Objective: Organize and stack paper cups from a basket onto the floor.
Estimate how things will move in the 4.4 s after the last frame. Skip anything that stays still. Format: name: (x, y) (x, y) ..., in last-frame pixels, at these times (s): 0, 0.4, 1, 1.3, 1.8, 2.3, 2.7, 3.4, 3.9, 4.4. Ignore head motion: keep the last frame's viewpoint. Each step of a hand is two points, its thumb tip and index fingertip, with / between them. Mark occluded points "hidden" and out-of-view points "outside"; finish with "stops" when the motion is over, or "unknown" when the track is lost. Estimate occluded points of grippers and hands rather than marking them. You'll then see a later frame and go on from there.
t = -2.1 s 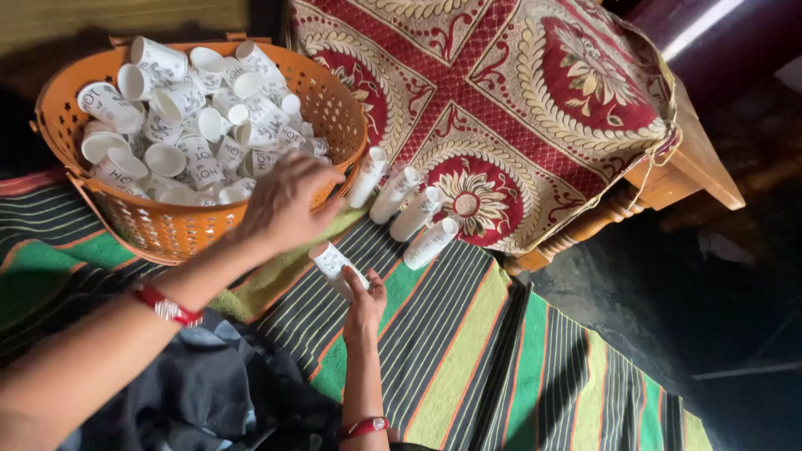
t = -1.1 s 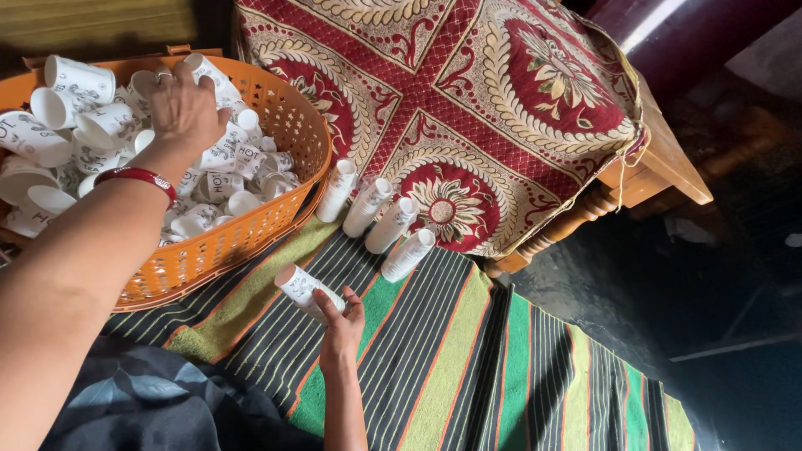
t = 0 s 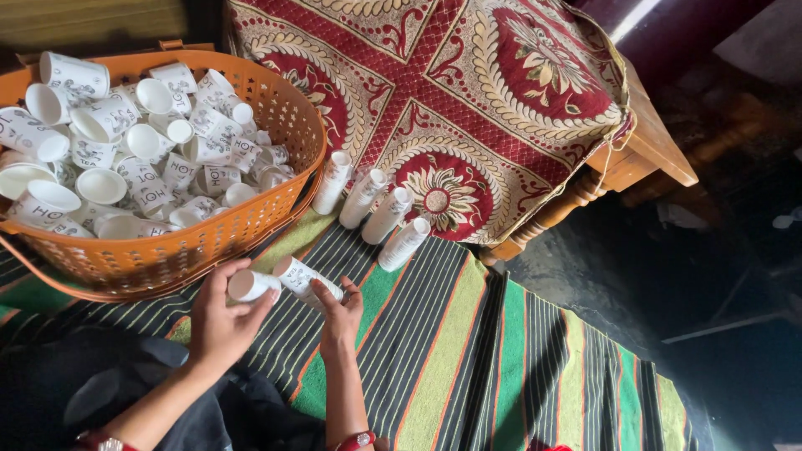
white printed paper cup: (254, 286) (261, 265) (264, 265) (265, 264) (275, 270) (283, 277) (288, 276) (296, 277) hidden hidden
left hand: (273, 293)/(249, 263) (271, 269)/(256, 259) (272, 266)/(259, 258) (272, 267)/(258, 255) (282, 275)/(269, 258) (292, 285)/(272, 262) (297, 290)/(280, 264) (298, 295)/(288, 266) (307, 173)/(304, 161) (257, 166)/(255, 143)

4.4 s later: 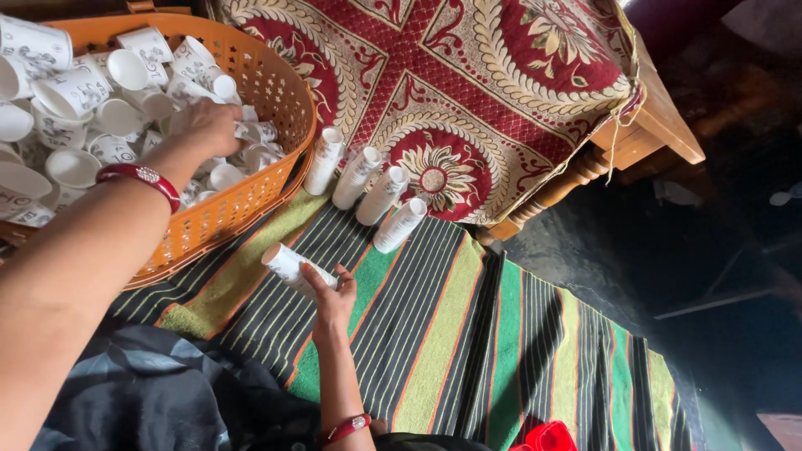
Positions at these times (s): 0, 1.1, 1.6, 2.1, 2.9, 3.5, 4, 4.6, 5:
white printed paper cup: hidden (250, 250) (265, 245) (275, 254) (284, 256) (288, 257) hidden hidden hidden
left hand: (238, 148)/(235, 122) (265, 266)/(222, 236) (279, 257)/(258, 222) (287, 265)/(264, 233) (296, 271)/(280, 236) (297, 272)/(282, 235) (290, 281)/(274, 239) (267, 97)/(258, 86) (222, 100)/(209, 44)

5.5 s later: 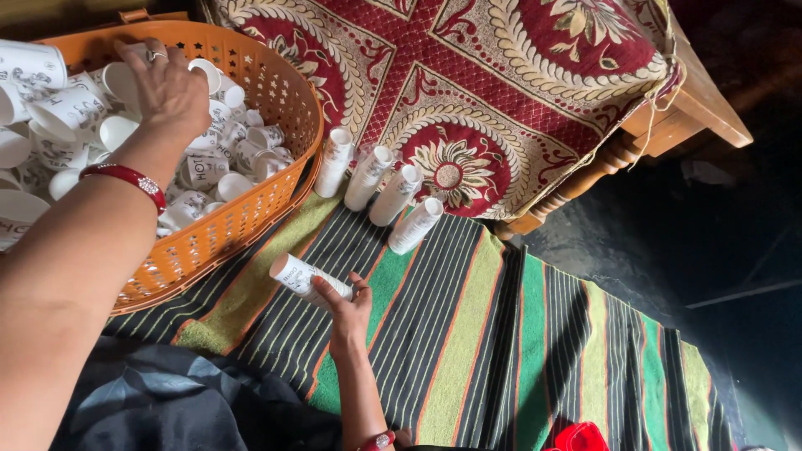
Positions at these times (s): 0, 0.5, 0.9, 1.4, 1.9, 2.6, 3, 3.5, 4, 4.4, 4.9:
white printed paper cup: (203, 78) (204, 66) (210, 150) (244, 236) (288, 261) (286, 262) (290, 271) (297, 273) (299, 272) (295, 275) hidden
left hand: (192, 114)/(187, 100) (203, 95)/(184, 92) (225, 153)/(201, 100) (263, 229)/(208, 195) (302, 262)/(273, 224) (299, 262)/(272, 228) (308, 274)/(276, 234) (318, 281)/(294, 247) (315, 280)/(297, 246) (306, 282)/(291, 243) (196, 136)/(169, 108)

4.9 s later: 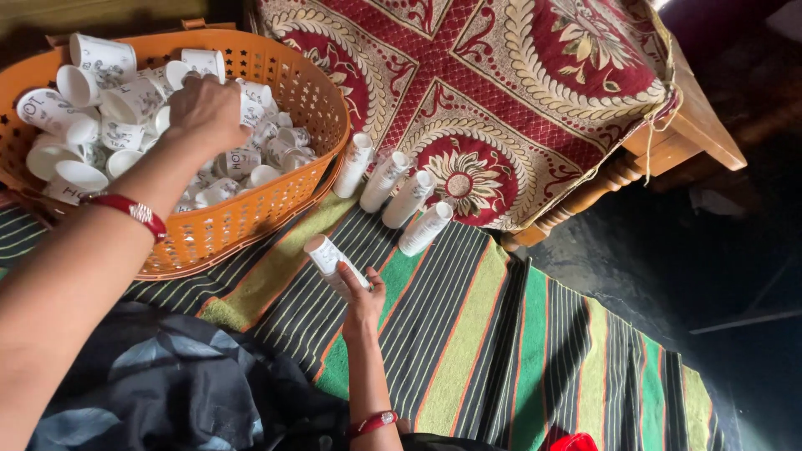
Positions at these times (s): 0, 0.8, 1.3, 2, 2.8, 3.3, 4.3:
white printed paper cup: hidden (187, 84) (208, 67) (315, 212) (317, 230) (328, 251) hidden
left hand: (246, 132)/(226, 106) (208, 124)/(200, 97) (219, 95)/(224, 72) (328, 225)/(301, 190) (329, 241)/(310, 205) (341, 262)/(324, 230) (249, 104)/(228, 87)

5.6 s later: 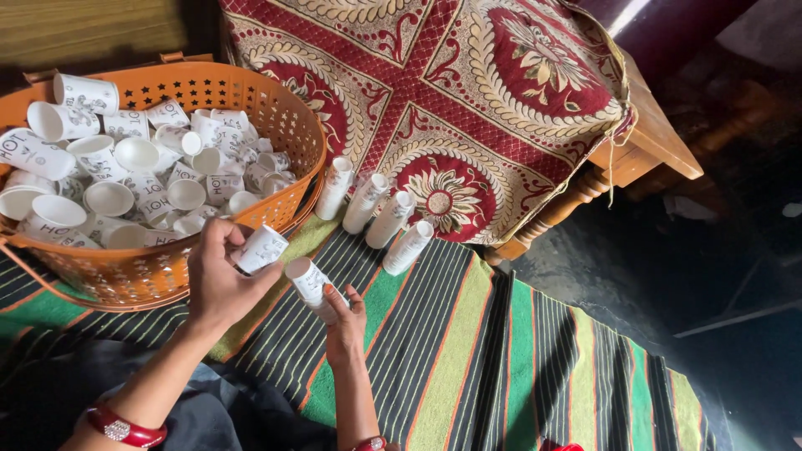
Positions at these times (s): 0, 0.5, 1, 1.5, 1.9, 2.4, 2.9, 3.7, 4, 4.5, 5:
white printed paper cup: (259, 249) (292, 258) (290, 254) (302, 282) hidden hidden hidden hidden hidden hidden hidden
white printed paper cup: hidden hidden hidden hidden hidden hidden hidden hidden (268, 216) (297, 265) (309, 273)
left hand: (271, 262)/(238, 236) (306, 273)/(288, 241) (306, 272)/(285, 235) (322, 300)/(298, 261) (320, 284)/(300, 232) (250, 164)/(270, 148) (244, 191)/(246, 183) (248, 177)/(243, 160) (286, 226)/(243, 187) (308, 276)/(292, 238) (309, 290)/(304, 246)

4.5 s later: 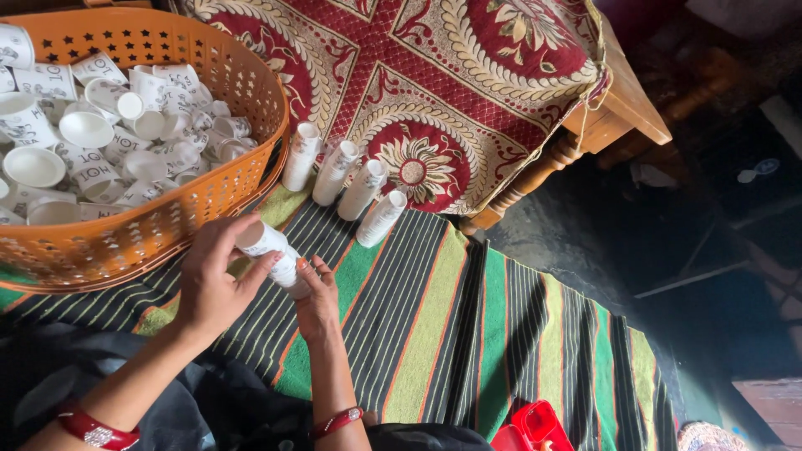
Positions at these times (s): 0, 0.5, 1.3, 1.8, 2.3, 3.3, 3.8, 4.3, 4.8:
stack of white paper cups: (288, 271) (288, 263) (291, 253) (288, 255) (287, 256) (291, 263) (294, 270) stops
white printed paper cup: (262, 242) (277, 249) hidden hidden hidden hidden hidden hidden hidden
white printed paper cup: hidden hidden hidden hidden hidden (229, 216) (262, 234) stops
left hand: (275, 253)/(255, 213) (278, 268)/(269, 221) (247, 136)/(251, 107) (243, 146)/(238, 121) (236, 141)/(214, 131) (257, 238)/(221, 181) (280, 252)/(259, 199) (279, 252)/(261, 199) (282, 258)/(267, 206)

